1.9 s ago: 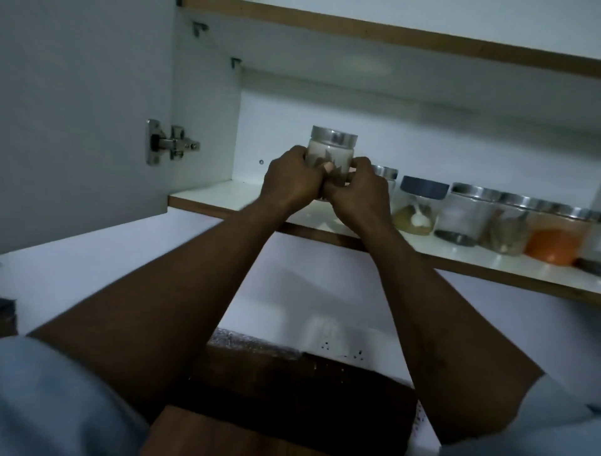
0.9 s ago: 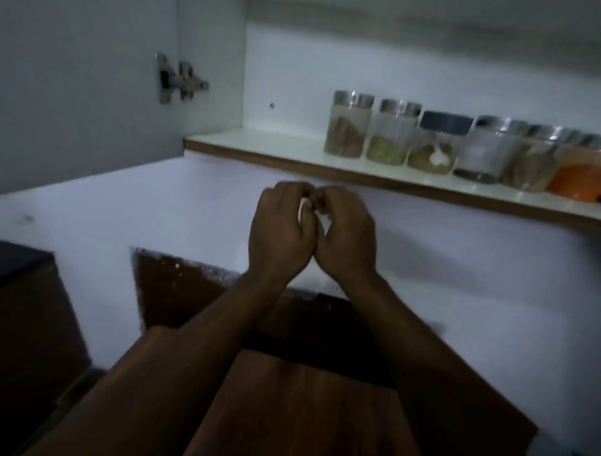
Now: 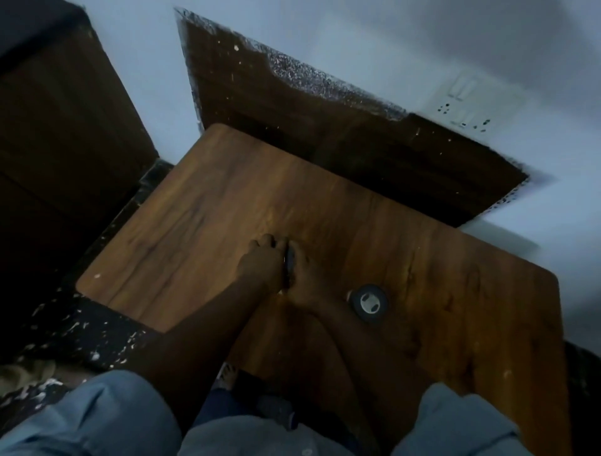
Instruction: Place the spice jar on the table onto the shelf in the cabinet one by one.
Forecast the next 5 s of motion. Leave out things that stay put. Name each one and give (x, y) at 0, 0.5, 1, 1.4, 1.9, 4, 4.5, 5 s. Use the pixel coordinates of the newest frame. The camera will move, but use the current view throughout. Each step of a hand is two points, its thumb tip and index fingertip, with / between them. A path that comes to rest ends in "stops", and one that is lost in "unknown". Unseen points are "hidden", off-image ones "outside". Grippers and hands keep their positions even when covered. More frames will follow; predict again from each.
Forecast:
grey-lidded coriander powder jar: (286, 266) (357, 205) hidden outside outside hidden outside outside
grey-lidded black pepper jar: (367, 304) (367, 304) hidden hidden hidden hidden outside outside
left hand: (285, 280)/(284, 238) (360, 220)/(370, 156) unknown

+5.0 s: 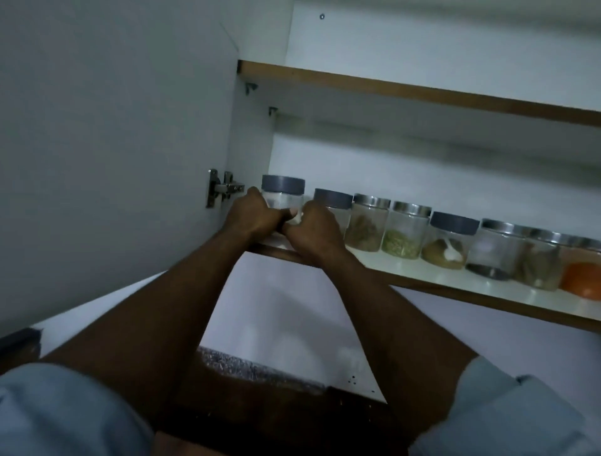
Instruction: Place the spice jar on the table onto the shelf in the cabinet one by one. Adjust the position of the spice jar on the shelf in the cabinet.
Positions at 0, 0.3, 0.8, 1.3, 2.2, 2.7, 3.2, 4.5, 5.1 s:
left hand: (296, 210)/(270, 199) (287, 217)/(264, 202) (288, 220)/(258, 200) (293, 221)/(262, 203) (289, 214)/(263, 207) (294, 221)/(260, 202) (295, 220)/(260, 202) (276, 228)/(262, 210) (275, 228)/(261, 216)
right hand: (281, 222)/(299, 214) (282, 223)/(295, 216) (284, 225)/(298, 198) (279, 228)/(298, 192) (283, 224)/(303, 187) (289, 224)/(301, 194) (281, 230)/(295, 196) (272, 230)/(295, 194) (276, 229)/(294, 198)

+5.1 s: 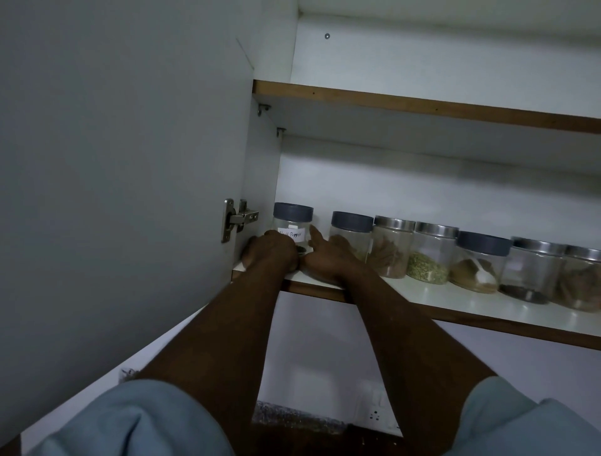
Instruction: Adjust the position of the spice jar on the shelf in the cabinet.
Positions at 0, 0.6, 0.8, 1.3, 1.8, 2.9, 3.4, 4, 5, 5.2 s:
steel-lidded cinnamon jar: (391, 247) (391, 247) (391, 247) (391, 247) (391, 247) (391, 247) (391, 247) (387, 242) (371, 242) (372, 243)
grey-lidded coriander powder jar: (351, 238) (351, 238) (351, 238) (340, 234) (329, 231) stops
left hand: (291, 256)/(274, 243) (288, 254)/(273, 244) (288, 247)/(266, 227) (299, 253)/(288, 247) (299, 250)/(289, 245) (298, 251)/(287, 244) (297, 251)/(287, 244) (337, 260)/(333, 263) (354, 262)/(341, 266) (352, 260)/(340, 264)
right hand: (293, 258)/(309, 223) (291, 258)/(310, 227) (297, 251)/(312, 225) (321, 245)/(349, 213) (313, 221)/(348, 207) (314, 239)/(344, 208) (314, 237)/(347, 211) (376, 231)/(403, 205) (364, 243)/(380, 212) (355, 245)/(395, 218)

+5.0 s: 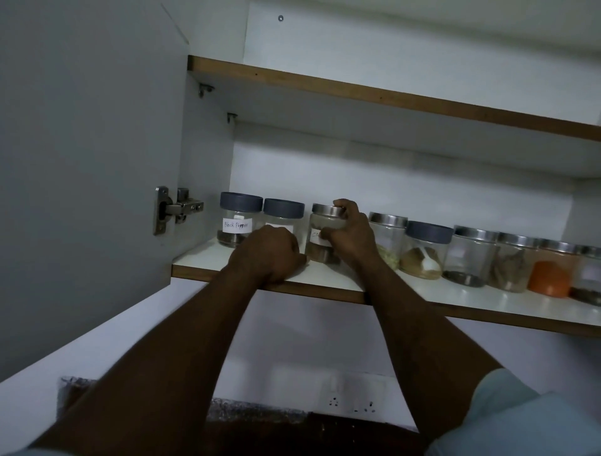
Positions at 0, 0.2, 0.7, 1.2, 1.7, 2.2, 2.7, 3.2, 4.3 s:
steel-lidded fennel jar: (386, 241) (386, 241) (386, 241) (386, 241) (386, 241) (376, 239) (361, 238) (364, 238) (359, 235)
left hand: (306, 253)/(294, 257) (304, 251)/(293, 255) (303, 253)/(293, 257) (303, 253)/(294, 254) (305, 252)/(295, 260) (312, 258)/(315, 261) (311, 257)/(310, 259) (313, 255)/(307, 259) (316, 255)/(305, 262)
right hand: (317, 233)/(334, 202) (308, 236)/(348, 208) (307, 236)/(335, 224) (306, 248)/(336, 226) (326, 239)/(353, 218) (357, 243)/(393, 211) (344, 233)/(376, 213) (346, 233)/(381, 213) (350, 247)/(376, 230)

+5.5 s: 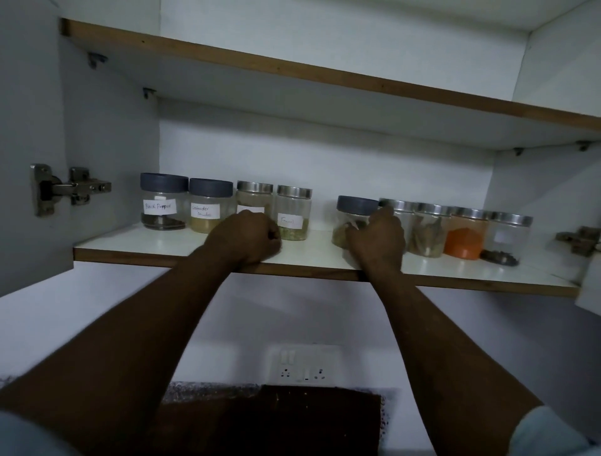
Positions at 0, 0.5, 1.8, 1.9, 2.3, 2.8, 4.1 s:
grey-lidded jar of brown powder with white spoon: (354, 222) (350, 222) (335, 220) (334, 220) (338, 222) (331, 219) (331, 215)
steel-lidded jar with a little dark spice: (399, 216) (399, 216) (399, 216) (399, 216) (399, 216) (399, 216) (389, 225)
left hand: (279, 242)/(277, 244) (314, 244)/(308, 246) (310, 244)/(305, 248) (310, 244)/(305, 248) (311, 243)/(307, 245) (310, 244)/(306, 245) (329, 245)/(321, 245)
right hand: (350, 225)/(373, 214) (350, 222)/(380, 210) (323, 225)/(347, 210) (321, 225)/(350, 209) (323, 227)/(352, 209) (316, 232)/(346, 214) (376, 242)/(405, 227)

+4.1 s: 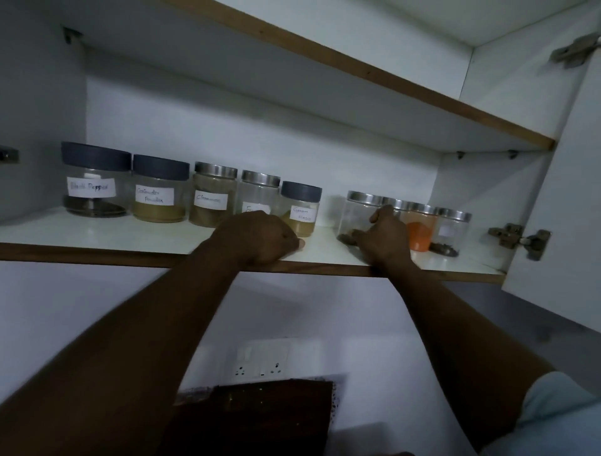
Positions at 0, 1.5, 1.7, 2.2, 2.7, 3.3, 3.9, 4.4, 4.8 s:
steel-lidded jar with a little dark spice: (359, 218) (362, 219) (362, 220) (357, 219) (351, 216) (342, 213) stops
steel-lidded jar of bay leaves: (395, 209) (395, 209) (395, 209) (395, 209) (395, 209) (395, 209) (395, 209) (389, 222) (383, 222)
left hand: (303, 238)/(291, 237) (352, 247)/(341, 241) (354, 245)/(334, 234) (347, 241)/(326, 229) (343, 242)/(324, 243) (342, 245)/(329, 241) (348, 243)/(357, 229) (345, 241)/(345, 234) (345, 241)/(344, 234)
right hand: (345, 235)/(372, 220) (345, 235)/(364, 208) (342, 230)/(363, 209) (344, 234)/(361, 213) (332, 235)/(356, 212) (326, 230)/(349, 215) (375, 211)/(402, 192) (383, 215)/(402, 203) (372, 212)/(390, 196)

